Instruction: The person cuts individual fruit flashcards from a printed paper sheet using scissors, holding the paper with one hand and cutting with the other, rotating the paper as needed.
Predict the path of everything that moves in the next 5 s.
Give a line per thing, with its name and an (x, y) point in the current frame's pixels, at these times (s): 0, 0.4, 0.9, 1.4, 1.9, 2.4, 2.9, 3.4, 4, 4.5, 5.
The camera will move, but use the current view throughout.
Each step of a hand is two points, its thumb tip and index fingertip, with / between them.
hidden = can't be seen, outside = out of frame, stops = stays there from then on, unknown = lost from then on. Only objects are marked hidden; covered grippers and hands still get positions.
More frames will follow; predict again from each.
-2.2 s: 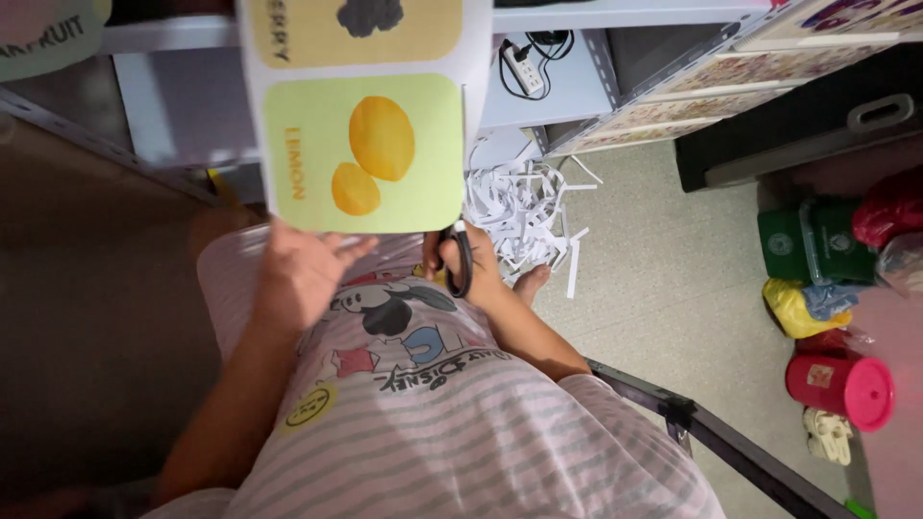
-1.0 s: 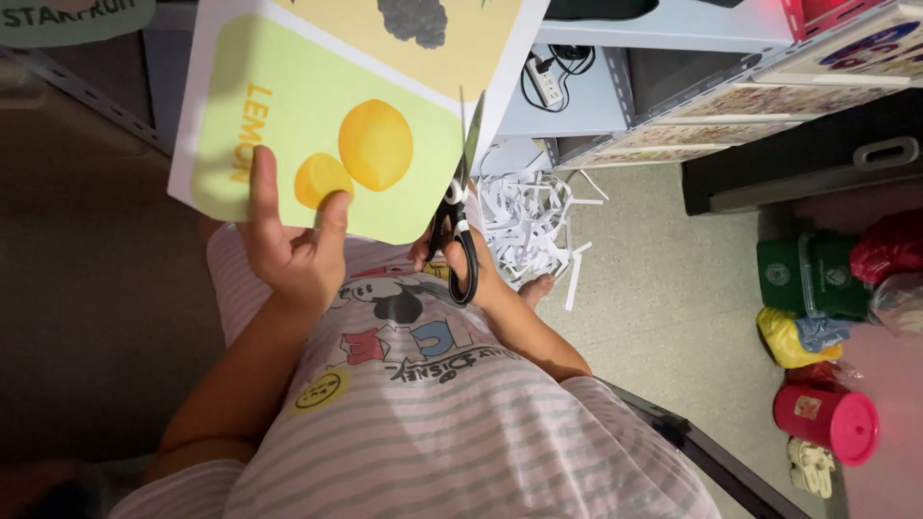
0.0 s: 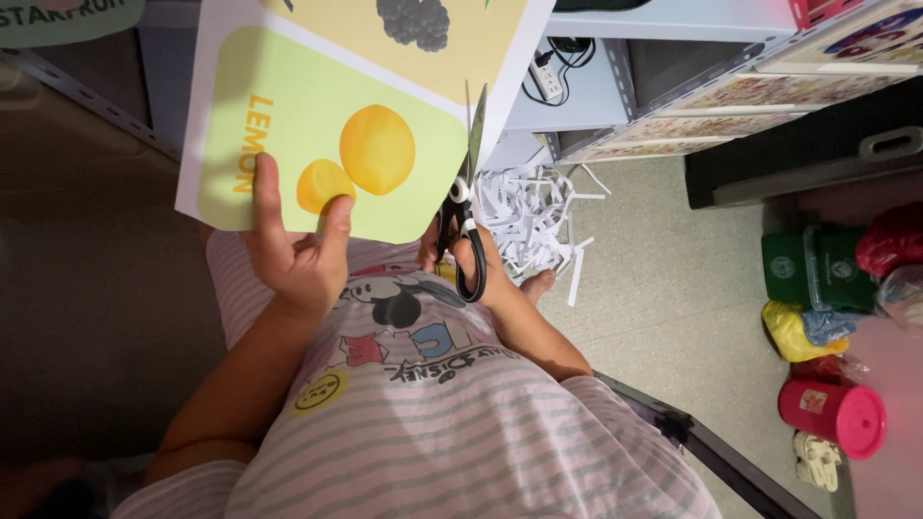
black-handled scissors: (460, 200) (456, 206) (455, 211) (451, 218) (451, 224) (454, 222) (454, 227) (451, 231) stops
green lemon flashcard: (335, 138) (316, 134) (300, 127) (283, 126) (279, 122) (298, 128) (285, 123) (276, 115) (271, 111) (273, 111) (291, 111)
yellow blackberry flashcard: (415, 35) (422, 38) (434, 41) (445, 43) (460, 49) (480, 61) (491, 68) (496, 74) (497, 80) (481, 79) (482, 81)
left hand: (346, 198)/(259, 171) (329, 193)/(246, 163) (317, 183)/(233, 153) (308, 169)/(216, 133) (294, 168)/(217, 117) (309, 171)/(249, 126) (303, 163)/(236, 106) (289, 152)/(224, 87) (279, 145)/(221, 76) (281, 146)/(225, 77) (324, 175)/(281, 106)
right hand: (462, 241)/(424, 255) (462, 250)/(427, 262) (464, 258)/(435, 271) (465, 264)/(443, 277) (468, 272)/(443, 278) (474, 266)/(438, 278) (472, 274)/(443, 278) (473, 279)/(451, 282) (470, 282)/(453, 284) (466, 281)/(458, 286) (449, 278)/(441, 290)

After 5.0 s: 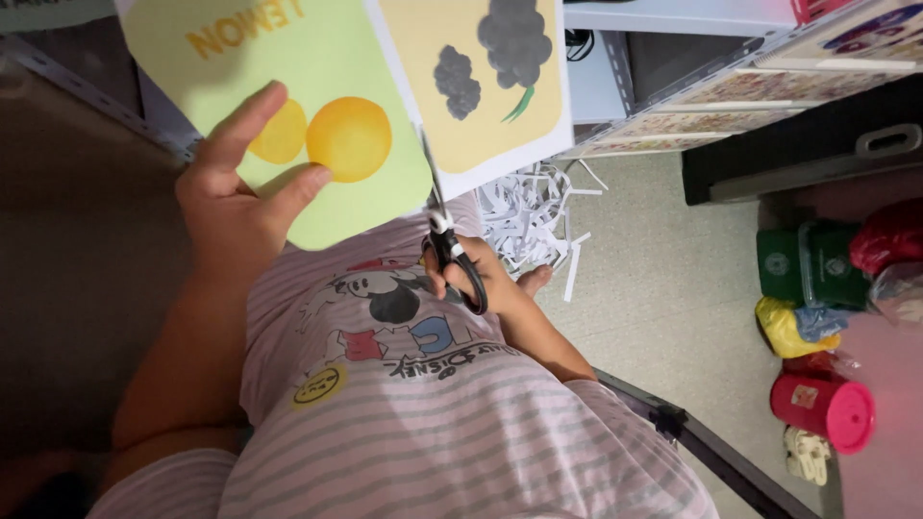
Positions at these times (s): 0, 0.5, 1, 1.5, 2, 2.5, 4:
black-handled scissors: (443, 228) (440, 225) (442, 223) (457, 225) (460, 224) (462, 219) (481, 203)
green lemon flashcard: (286, 101) (299, 119) (300, 120) (334, 142) (346, 157) (354, 165) (382, 200)
yellow blackberry flashcard: (480, 72) (498, 80) (487, 82) (525, 100) (527, 107) (518, 111) (524, 132)
left hand: (319, 167)/(275, 95) (328, 184)/(296, 115) (329, 185)/(298, 115) (348, 204)/(322, 132) (353, 213)/(332, 143) (361, 222)/(343, 152) (371, 253)/(365, 178)
right hand: (446, 272)/(438, 284) (441, 266)/(434, 277) (442, 264)/(439, 279) (442, 257)/(438, 261) (441, 255)/(436, 253) (448, 251)/(436, 248) (460, 240)/(441, 208)

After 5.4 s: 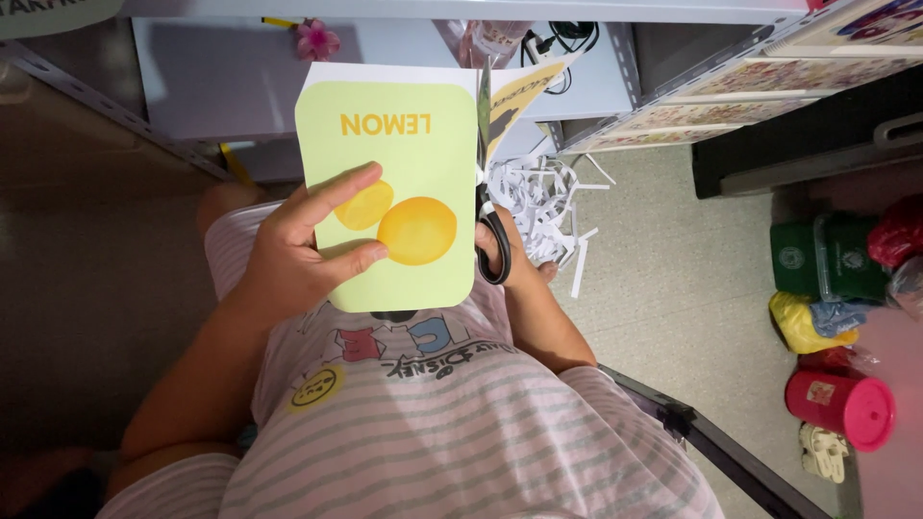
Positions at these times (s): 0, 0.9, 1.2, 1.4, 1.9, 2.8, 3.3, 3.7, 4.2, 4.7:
black-handled scissors: (485, 195) (479, 189) (478, 189) (475, 189) (474, 192) (465, 186) (478, 186) (490, 183) (490, 186) (488, 191)
green lemon flashcard: (388, 195) (371, 177) (359, 166) (351, 160) (332, 149) (376, 148) (374, 132) (372, 136) (365, 133) (350, 129)
yellow blackberry flashcard: (515, 107) (518, 142) (513, 153) (509, 156) (491, 168) (508, 132) (523, 134) (531, 167) (518, 190) (474, 196)
left hand: (384, 249)/(368, 168) (346, 235)/(339, 163) (327, 225)/(317, 153) (316, 219)/(297, 144) (289, 201)/(263, 133) (339, 210)/(243, 156) (344, 199)/(265, 140) (322, 204)/(251, 153) (304, 194)/(250, 150) (293, 185)/(263, 150)
right hand: (463, 228)/(448, 226) (479, 230)/(464, 250) (478, 234)/(465, 251) (479, 235)/(465, 250) (477, 238)/(467, 253) (460, 226)/(440, 250) (467, 227)/(439, 243) (471, 230)/(447, 223) (478, 230)/(453, 230) (480, 233)/(458, 240)

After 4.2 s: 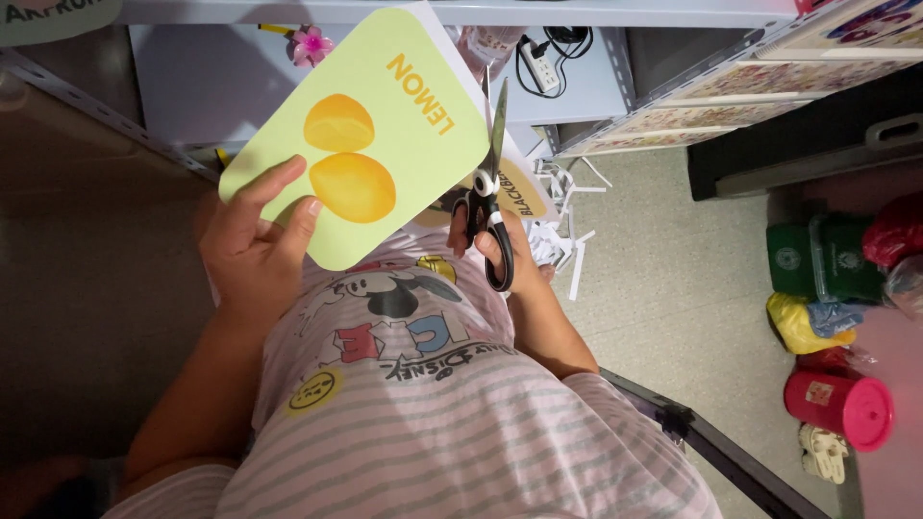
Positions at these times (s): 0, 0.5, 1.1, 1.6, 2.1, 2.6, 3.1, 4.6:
black-handled scissors: (485, 190) (482, 195) (478, 200) (477, 204) (476, 206) (474, 206) (476, 208) (494, 214)
green lemon flashcard: (361, 140) (345, 136) (332, 130) (323, 129) (317, 127) (313, 126) (328, 142) (357, 176)
yellow blackberry flashcard: (512, 195) (469, 201) (456, 205) (445, 203) (446, 201) (445, 202) hidden hidden
left hand: (300, 200)/(246, 157) (289, 191)/(259, 157) (276, 180)/(249, 144) (267, 174)/(240, 132) (260, 170)/(236, 127) (256, 167)/(231, 125) (268, 176)/(253, 141) (299, 197)/(290, 167)
right hand: (473, 234)/(449, 235) (475, 237)/(454, 244) (479, 247)/(464, 258) (480, 250)/(462, 262) (480, 253)/(467, 262) (478, 253)/(469, 262) (478, 254)/(465, 261) (480, 244)/(473, 255)

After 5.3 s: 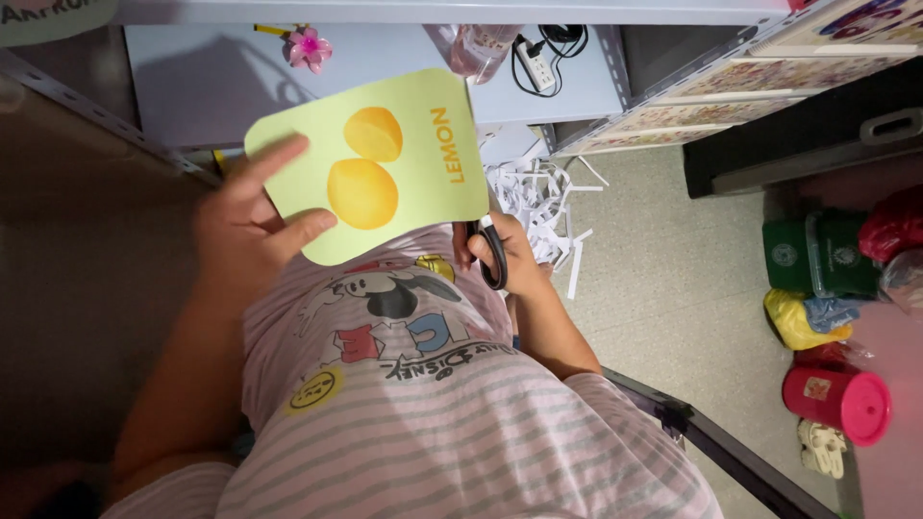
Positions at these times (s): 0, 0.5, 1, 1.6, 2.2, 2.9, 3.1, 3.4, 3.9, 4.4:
black-handled scissors: (487, 228) (486, 198) (484, 196) (484, 193) (490, 193) (482, 195) (481, 196) (478, 196) (464, 195) (427, 181)
green lemon flashcard: (371, 166) (365, 188) (363, 178) (374, 180) (381, 187) (366, 184) (362, 183) (357, 181) (334, 176) (291, 167)
left hand: (330, 220)/(295, 139) (314, 224)/(309, 176) (322, 193)/(299, 134) (336, 190)/(326, 151) (346, 199)/(336, 163) (327, 195)/(320, 159) (317, 195)/(316, 159) (311, 191)/(310, 155) (290, 186)/(292, 149) (251, 171)/(261, 138)
right hand: (472, 239)/(464, 253) (483, 249)/(465, 245) (476, 240)/(465, 241) (476, 234)/(461, 241) (472, 219)/(472, 235) (485, 233)/(469, 249) (489, 237)/(475, 249) (487, 237)/(475, 248) (479, 233)/(471, 242) (432, 204)/(441, 218)

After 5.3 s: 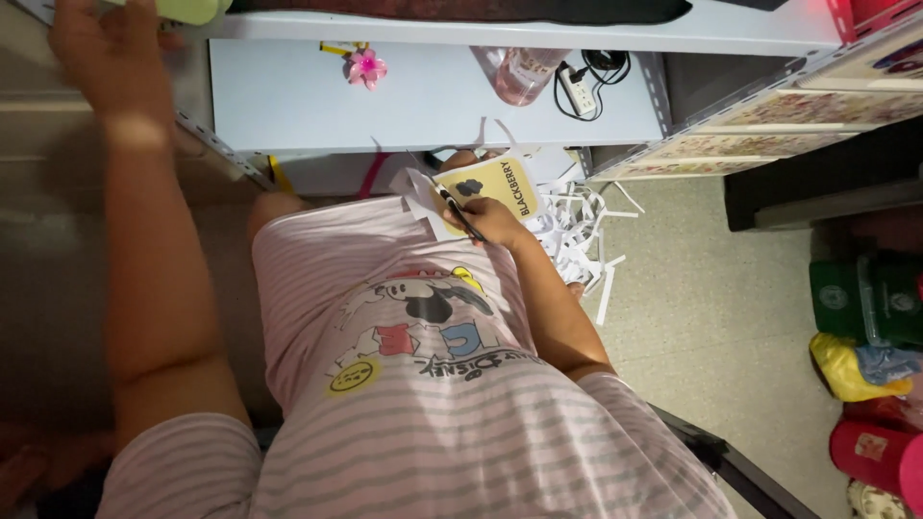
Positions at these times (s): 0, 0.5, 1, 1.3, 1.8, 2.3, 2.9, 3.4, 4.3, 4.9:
black-handled scissors: (450, 202) (448, 203) (455, 212) (487, 194) (548, 216) (491, 257) (490, 229) (470, 255) (463, 228) (464, 227)
yellow blackberry flashcard: (486, 193) (486, 193) (486, 193) (474, 204) (468, 199) (441, 148) (420, 127) (329, 105) (362, 134) (359, 133)
right hand: (444, 215)/(459, 228) (451, 222)/(459, 228) (452, 229)/(462, 221) (482, 200)/(488, 219) (550, 220)/(523, 238) (476, 293)/(478, 268) (482, 264)/(478, 255) (484, 308)/(461, 286) (480, 281)/(432, 282) (488, 279)/(432, 275)

